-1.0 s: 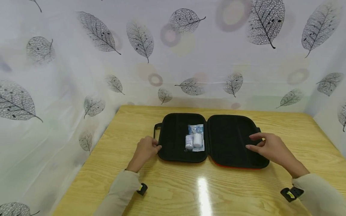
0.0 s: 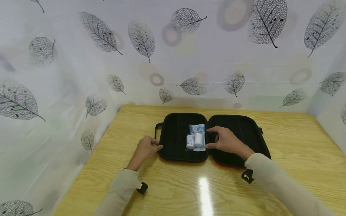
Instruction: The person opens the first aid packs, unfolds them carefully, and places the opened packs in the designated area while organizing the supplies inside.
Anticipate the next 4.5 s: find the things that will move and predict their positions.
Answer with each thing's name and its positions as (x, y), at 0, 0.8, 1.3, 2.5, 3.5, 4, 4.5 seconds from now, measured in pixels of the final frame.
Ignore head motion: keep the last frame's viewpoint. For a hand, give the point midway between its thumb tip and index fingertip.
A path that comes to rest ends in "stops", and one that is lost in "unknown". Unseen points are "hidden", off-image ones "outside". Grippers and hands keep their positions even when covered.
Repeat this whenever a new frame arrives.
white gauze roll: (198, 140) (198, 140) (201, 136) (243, 127) (244, 128) (241, 128) (239, 128)
right hand: (206, 139) (200, 140) (201, 138) (244, 129) (244, 129) (241, 128) (238, 128)

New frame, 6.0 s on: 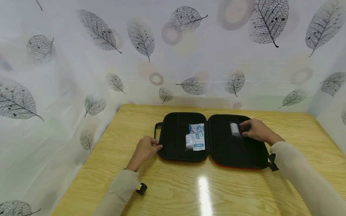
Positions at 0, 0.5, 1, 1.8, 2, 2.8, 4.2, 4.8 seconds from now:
bandage roll in printed wrapper: (189, 141) (189, 141) (189, 141) (189, 141) (189, 141) (189, 140) (210, 129) (236, 133)
right hand: (240, 130) (238, 128) (219, 134) (192, 139) (191, 139) (188, 139) (211, 130) (237, 133)

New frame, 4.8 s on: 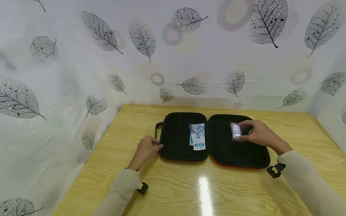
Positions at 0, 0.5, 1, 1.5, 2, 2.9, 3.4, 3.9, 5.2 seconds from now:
bandage roll in printed wrapper: (236, 133) (249, 136) (248, 138) (245, 139) (247, 140) (242, 140) (240, 141) stops
right hand: (237, 133) (249, 137) (248, 139) (246, 140) (248, 139) (244, 141) (245, 141) (245, 141) (211, 129)

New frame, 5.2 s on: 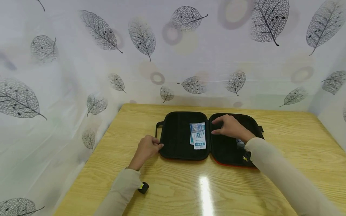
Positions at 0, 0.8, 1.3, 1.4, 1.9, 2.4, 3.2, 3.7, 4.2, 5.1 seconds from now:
tape roll in blue packet: (197, 127) (197, 127) (197, 128) (198, 128) (201, 124) (218, 128) (258, 140) (260, 146) (253, 150) (248, 151)
right hand: (212, 128) (199, 127) (199, 128) (199, 128) (204, 124) (221, 129) (261, 141) (263, 149) (256, 153) (251, 153)

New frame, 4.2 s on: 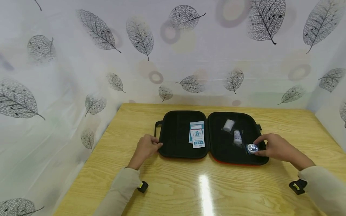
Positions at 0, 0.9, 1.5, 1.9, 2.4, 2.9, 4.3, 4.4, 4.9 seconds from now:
tape roll in blue packet: (251, 148) (246, 149) (243, 150) stops
left hand: (161, 144) (161, 144) (161, 144) (161, 144) (161, 144) (159, 142) (192, 138) (193, 139) (196, 140)
right hand: (254, 151) (249, 151) (249, 153) (248, 153) (256, 144) (264, 139) (261, 141) stops

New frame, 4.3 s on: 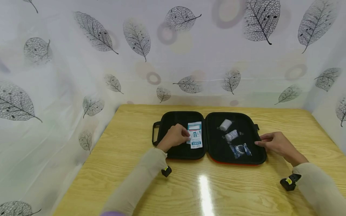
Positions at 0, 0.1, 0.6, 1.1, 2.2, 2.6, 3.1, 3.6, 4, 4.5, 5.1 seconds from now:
white and teal wipe sachet: (196, 143) (196, 143) (197, 144) (193, 137) (166, 122) (171, 123) (177, 124) (179, 124) (179, 124) (179, 124) hidden
left hand: (190, 138) (191, 139) (193, 141) (188, 132) (162, 117) (166, 118) (171, 119) (171, 120) (172, 124) (185, 132) (191, 134)

